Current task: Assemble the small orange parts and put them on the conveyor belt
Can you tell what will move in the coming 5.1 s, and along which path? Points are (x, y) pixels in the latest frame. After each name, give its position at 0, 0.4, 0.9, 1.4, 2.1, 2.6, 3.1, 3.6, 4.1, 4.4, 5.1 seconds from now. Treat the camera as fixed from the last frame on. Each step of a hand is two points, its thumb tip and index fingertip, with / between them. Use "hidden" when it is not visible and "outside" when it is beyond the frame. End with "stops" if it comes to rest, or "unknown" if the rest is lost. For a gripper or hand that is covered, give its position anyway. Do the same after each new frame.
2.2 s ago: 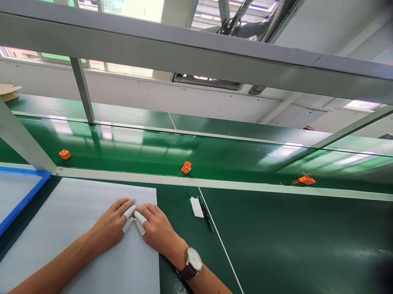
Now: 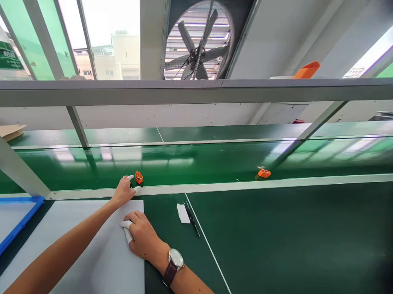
small orange plastic part: (139, 177) (130, 183) (98, 228) (92, 234) (94, 231) (99, 231) (99, 231) (100, 227) (104, 230) stops
left hand: (139, 186)/(136, 179) (132, 183)/(133, 180) (108, 229)/(113, 216) (108, 239)/(114, 223) (107, 238)/(117, 221) (109, 238)/(118, 222) (108, 233)/(116, 222) (109, 234)/(116, 219) (111, 238)/(119, 223) (112, 235)/(120, 225) (112, 239)/(118, 228)
right hand: (132, 234)/(121, 227) (132, 234)/(122, 227) (119, 233)/(113, 220) (115, 241)/(104, 233) (115, 238)/(110, 227) (115, 235)/(112, 224) (124, 229)/(114, 221) (124, 229)/(115, 220) (120, 235)/(115, 223) (121, 235)/(117, 221) (119, 236)/(118, 219)

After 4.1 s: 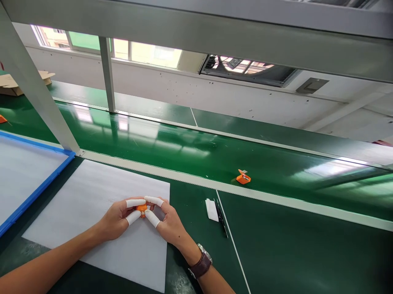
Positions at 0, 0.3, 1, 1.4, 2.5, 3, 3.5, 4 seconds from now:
small orange plastic part: (142, 209) (142, 208) (138, 207) (140, 205) (151, 213) (155, 214) (147, 209) (131, 211)
left hand: (142, 213)/(150, 201) (143, 211)/(150, 203) (142, 214)/(148, 205) (139, 211)/(144, 203) (141, 214)/(148, 209) (138, 213)/(144, 199) (143, 214)/(141, 210) (138, 207)/(141, 206)
right hand: (148, 211)/(144, 198) (148, 211)/(146, 197) (147, 212)/(146, 195) (150, 206)/(150, 192) (149, 210)/(145, 200) (150, 212)/(145, 201) (148, 216)/(143, 206) (147, 217)/(143, 200)

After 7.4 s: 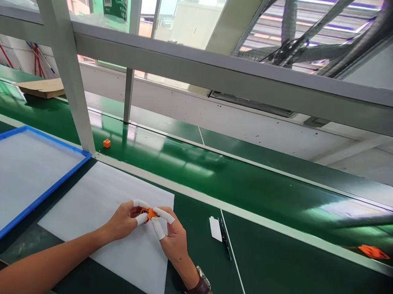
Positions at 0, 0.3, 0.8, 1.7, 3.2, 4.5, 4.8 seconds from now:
small orange plastic part: (148, 214) (146, 214) (151, 210) (158, 211) (158, 208) (177, 207) (196, 227)
left hand: (150, 216)/(153, 208) (150, 214)/(152, 211) (151, 215)/(157, 208) (146, 223)/(155, 209) (150, 217)/(156, 212) (141, 206)/(139, 197) (148, 218)/(150, 213)
right hand: (156, 218)/(154, 210) (154, 221)/(153, 210) (155, 221)/(151, 210) (151, 222)/(151, 207) (155, 217)/(151, 204) (154, 219)/(150, 207) (156, 216)/(155, 201)

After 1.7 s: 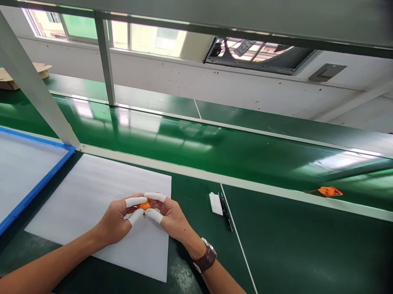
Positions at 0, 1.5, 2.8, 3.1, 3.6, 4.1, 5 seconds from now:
small orange plastic part: (144, 206) (143, 203) (146, 200) (173, 225) (167, 217) (149, 211) (133, 207)
left hand: (140, 214)/(149, 197) (145, 206)/(151, 199) (135, 196)/(131, 187) (143, 207)/(144, 203) (143, 206)/(147, 193) (143, 207)/(142, 206) (139, 203)/(146, 199)
right hand: (146, 211)/(145, 195) (150, 205)/(145, 192) (149, 207)/(144, 195) (151, 204)/(149, 188) (150, 207)/(147, 192) (150, 211)/(145, 196) (146, 210)/(145, 194)

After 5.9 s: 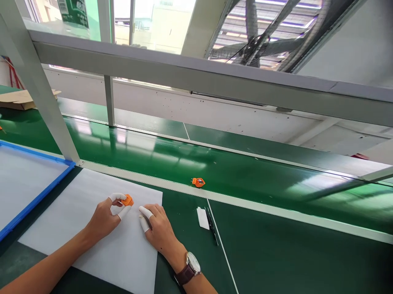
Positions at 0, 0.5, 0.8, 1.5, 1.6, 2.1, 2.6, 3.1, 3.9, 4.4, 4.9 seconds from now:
small orange plastic part: (127, 200) (146, 169) (144, 160) stops
small orange plastic part: (198, 182) (198, 182) (198, 182) (198, 182) (198, 182) (163, 187) (129, 212) (125, 207) (127, 211) stops
left hand: (127, 207)/(126, 199) (140, 168)/(137, 164) (137, 160)/(134, 156) (166, 183)/(168, 169) (172, 182)/(172, 169) (156, 186)/(152, 176) (130, 204)/(134, 197) (130, 210)/(132, 204) (133, 216)/(138, 210) (132, 212)/(136, 208) (134, 215)/(139, 206)
right hand: (144, 216)/(138, 209) (144, 217)/(138, 214) (145, 218)/(139, 216) (143, 220)/(142, 220) (142, 219)/(140, 218) (145, 221)/(143, 221) (142, 218)/(141, 218) (138, 224)/(139, 212) (140, 221)/(138, 212) stops

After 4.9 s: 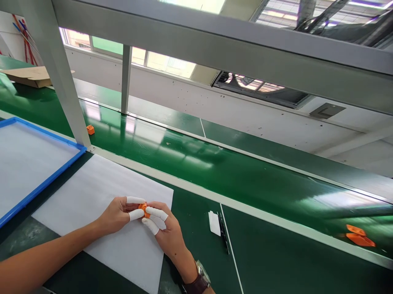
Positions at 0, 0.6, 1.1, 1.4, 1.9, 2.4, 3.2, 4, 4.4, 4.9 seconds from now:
small orange plastic part: (144, 210) (147, 210) (146, 212) (147, 211) (148, 208) (144, 211) (151, 175) (139, 143) stops
left hand: (145, 211)/(150, 202) (144, 214)/(149, 205) (145, 212)/(147, 206) (145, 212)/(146, 207) (142, 213)/(146, 206) (141, 216)/(143, 206) (153, 177)/(150, 168) (141, 185)/(147, 180) (120, 214)/(139, 216) (121, 214)/(139, 215)
right hand: (149, 217)/(147, 208) (148, 216)/(149, 196) (149, 219)/(149, 198) (148, 217)/(149, 199) (152, 211)/(154, 195) (151, 211)/(151, 198) (156, 210)/(150, 206) (156, 210)/(150, 202) (155, 210)/(149, 200) (158, 210)/(152, 196)

